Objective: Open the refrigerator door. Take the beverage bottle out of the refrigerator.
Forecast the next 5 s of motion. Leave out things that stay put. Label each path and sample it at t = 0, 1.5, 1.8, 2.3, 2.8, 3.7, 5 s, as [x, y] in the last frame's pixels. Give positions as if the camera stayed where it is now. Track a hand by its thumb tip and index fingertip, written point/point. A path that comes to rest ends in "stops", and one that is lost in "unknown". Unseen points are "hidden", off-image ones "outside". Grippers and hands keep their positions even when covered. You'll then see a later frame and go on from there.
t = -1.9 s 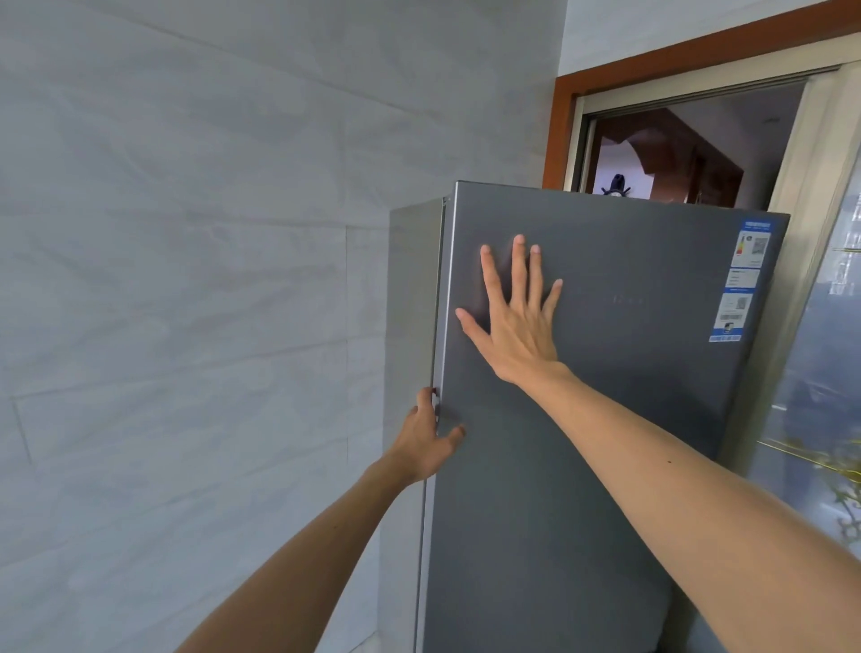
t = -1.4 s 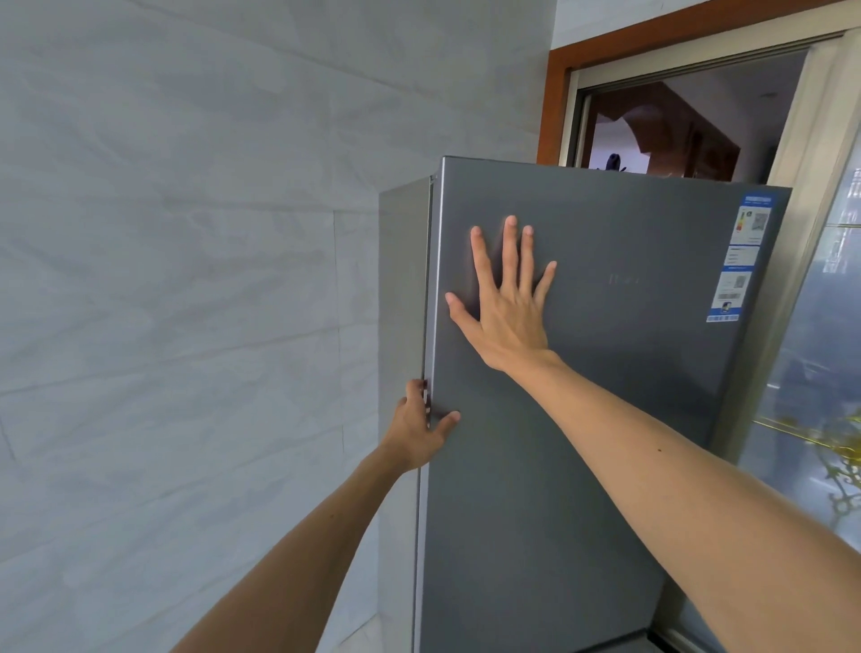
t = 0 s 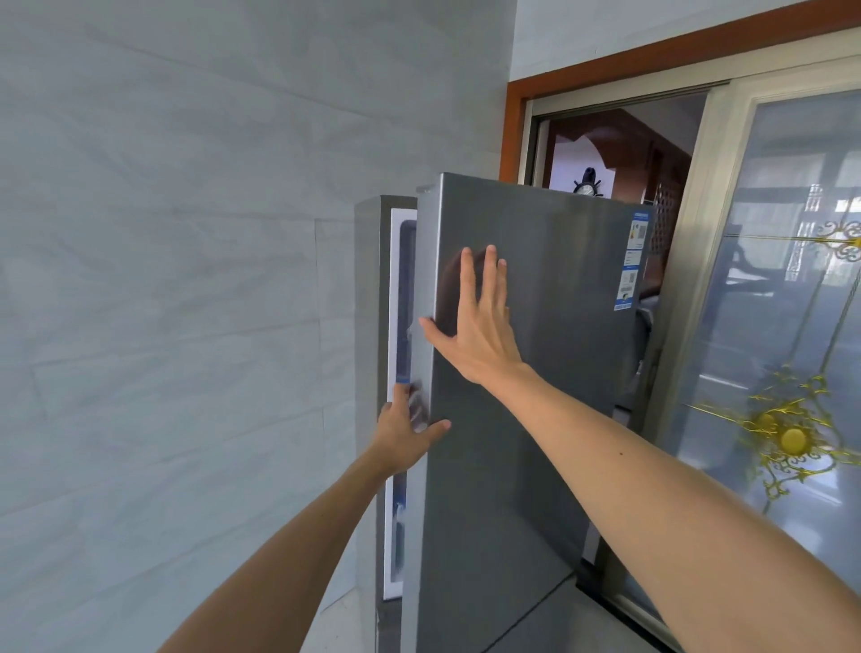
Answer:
grey refrigerator door: [518, 417] [679, 480] [707, 481] [753, 463] [766, 457] [770, 448] [770, 448]
left hand: [451, 422]/[417, 386] [754, 606]/[713, 476] [856, 631]/[803, 494] outside outside [642, 484]/[609, 420] [474, 404]/[455, 370]
right hand: [420, 318]/[469, 252] outside outside outside outside [827, 516]/outside [544, 398]/[551, 357]

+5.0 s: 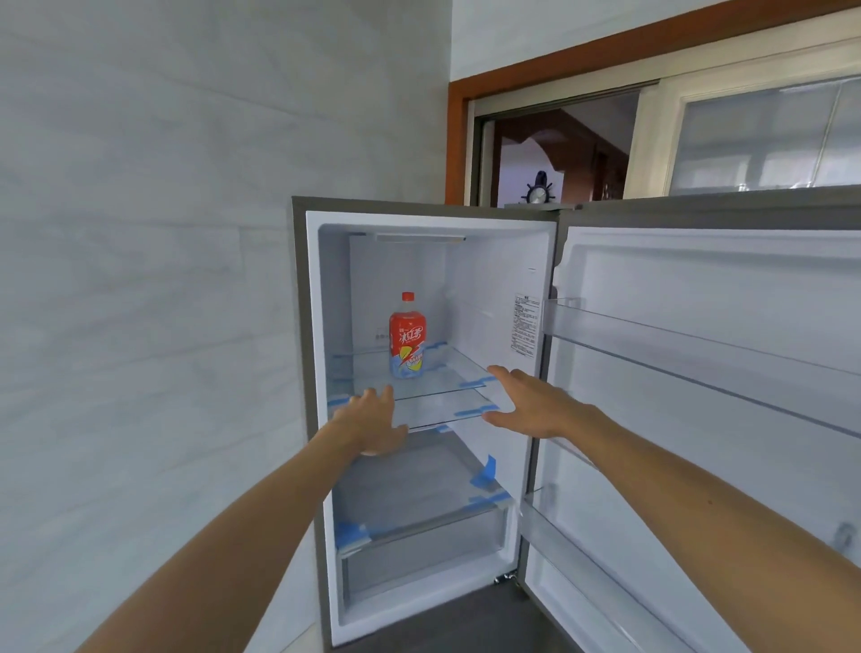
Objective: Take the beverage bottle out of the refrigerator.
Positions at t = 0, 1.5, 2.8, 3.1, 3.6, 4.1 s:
iced tea bottle with red and blue label: [408, 339] [408, 339] [412, 320] [415, 320] [428, 334] [445, 336]
red bottle cap: [408, 296] [408, 296] [415, 275] [417, 273] [431, 282] [447, 280]
left hand: [408, 426]/[387, 389] [397, 374]/[384, 353] [379, 332]/[394, 351] [379, 333]/[400, 349] [387, 345]/[405, 364] [399, 342]/[416, 364]
right hand: [482, 415]/[489, 368] [435, 348]/[441, 323] [408, 309]/[415, 291] [409, 308]/[416, 290] [422, 319]/[431, 299] [440, 320]/[449, 295]

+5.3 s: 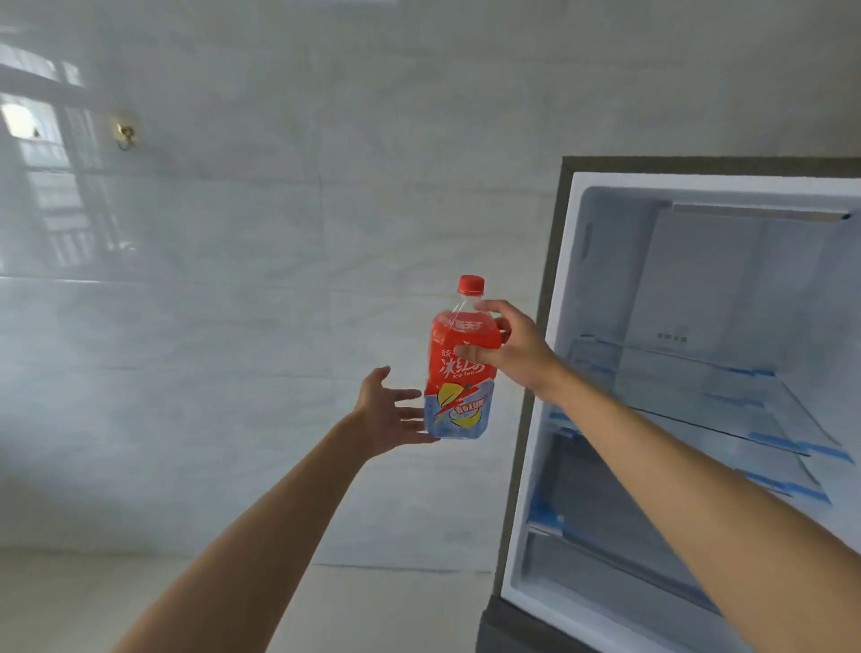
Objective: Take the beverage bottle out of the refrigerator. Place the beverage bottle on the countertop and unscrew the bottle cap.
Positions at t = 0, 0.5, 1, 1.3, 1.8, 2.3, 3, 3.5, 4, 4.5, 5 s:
iced tea bottle with red and blue label: [461, 366] [211, 380] outside outside outside outside hidden hidden hidden hidden hidden
red bottle cap: [471, 284] [202, 291] outside outside outside hidden hidden hidden hidden hidden hidden
left hand: [393, 370]/[423, 398] [133, 402]/[190, 424] outside outside outside unknown
right hand: [455, 341]/[472, 306] [188, 359]/[214, 317] outside outside outside outside unknown

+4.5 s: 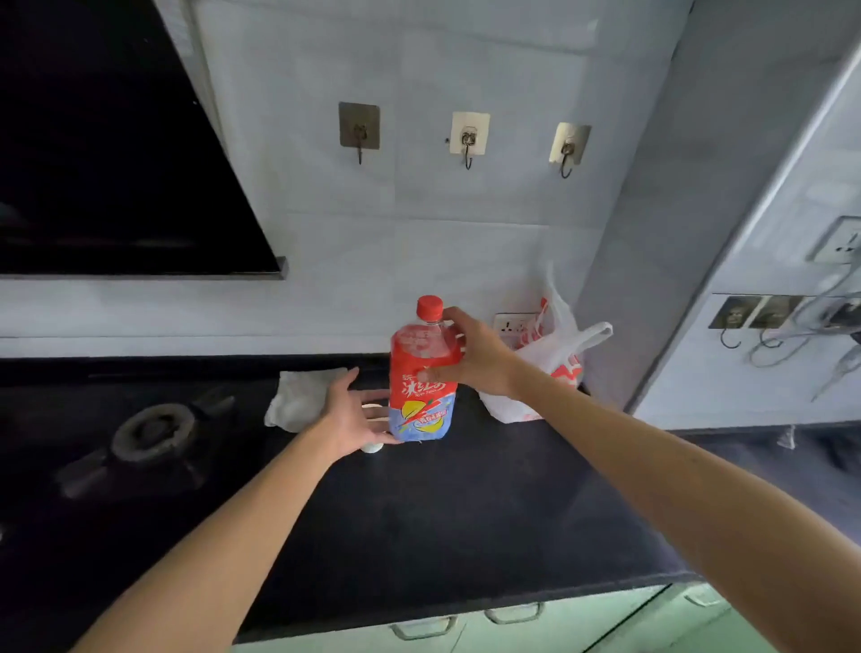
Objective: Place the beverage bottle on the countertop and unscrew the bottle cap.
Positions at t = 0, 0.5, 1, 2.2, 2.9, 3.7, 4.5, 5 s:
iced tea bottle with red and blue label: [424, 377] [395, 427] [392, 468] [374, 472] [367, 480] [378, 479] stops
red bottle cap: [429, 308] [389, 375] [389, 420] [377, 443] hidden hidden hidden [368, 432]
left hand: [367, 370]/[398, 398] [335, 428]/[363, 449] [333, 477]/[355, 491] [382, 494]/[370, 440] [385, 491]/[370, 442] [384, 494]/[367, 443] stops
right hand: [421, 376]/[431, 325] [389, 436]/[388, 384] [385, 480]/[389, 425] [360, 470]/[374, 416] [353, 426]/[388, 437] [391, 442]/[351, 430] [380, 452]/[352, 432] [351, 443]/[355, 437]

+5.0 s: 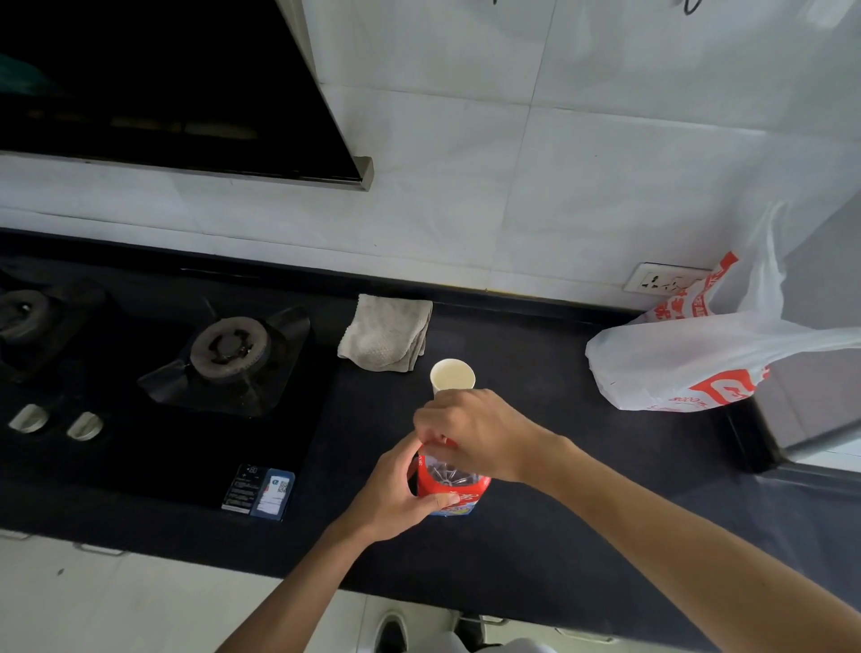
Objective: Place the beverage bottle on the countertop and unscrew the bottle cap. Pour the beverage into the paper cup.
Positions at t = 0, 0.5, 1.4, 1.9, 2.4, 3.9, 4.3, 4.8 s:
iced tea bottle with red and blue label: [452, 479] [455, 474] [456, 469] [458, 468] [460, 465] [484, 273] [492, 219] [486, 203]
red bottle cap: [448, 442] [465, 435] [553, 497] stops
white paper cup: [452, 378] [452, 378] [452, 378] [452, 378] [451, 383] [634, 286] [641, 271] [621, 268]
left hand: [458, 494]/[445, 436] [465, 491]/[447, 426] [459, 499]/[452, 425] [463, 496]/[452, 424] [471, 494]/[449, 426] [508, 296]/[545, 200] [517, 248]/[575, 164] [498, 226]/[573, 159]
right hand: [424, 444]/[432, 436] [457, 453]/[441, 431] [551, 510]/[547, 496] [508, 441]/[510, 390] [446, 405]/[456, 358] [612, 303]/[640, 241] [615, 290]/[646, 220] [595, 288]/[622, 220]

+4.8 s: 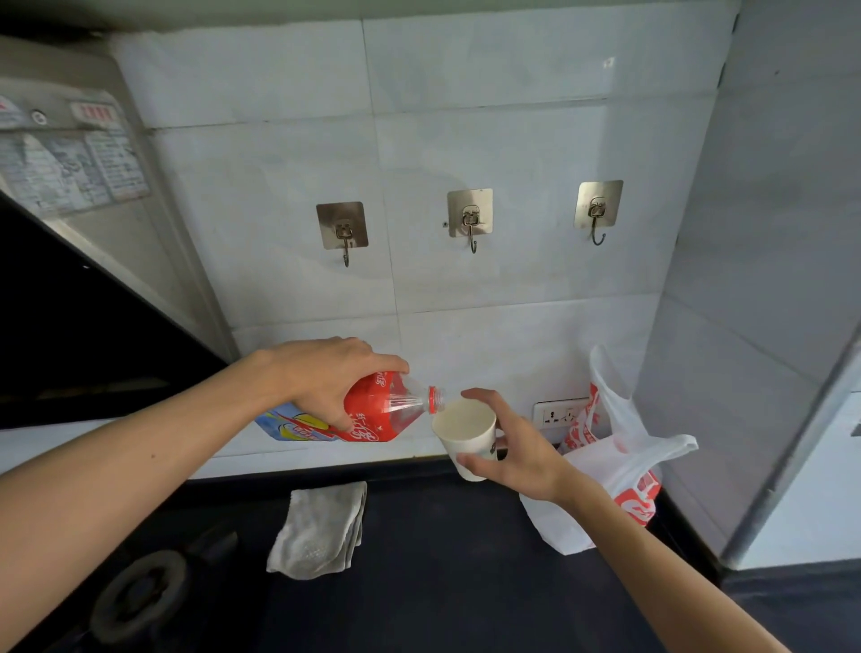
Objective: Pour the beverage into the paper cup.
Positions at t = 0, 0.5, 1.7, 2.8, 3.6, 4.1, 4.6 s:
iced tea bottle with red and blue label: [350, 408] [330, 415] [317, 411] [345, 521] [353, 628] outside outside
white paper cup: [467, 436] [450, 444] [437, 456] [443, 396] [452, 561] [463, 629] [459, 626]
left hand: [363, 424]/[412, 361] [345, 429]/[399, 369] [326, 433]/[383, 374] [357, 533]/[340, 462] [361, 652]/[350, 568] outside/[367, 602] outside/[373, 607]
right hand: [458, 456]/[462, 396] [444, 463]/[446, 404] [432, 475]/[435, 417] [434, 406]/[445, 359] [451, 597]/[449, 528] outside/[460, 596] outside/[455, 593]

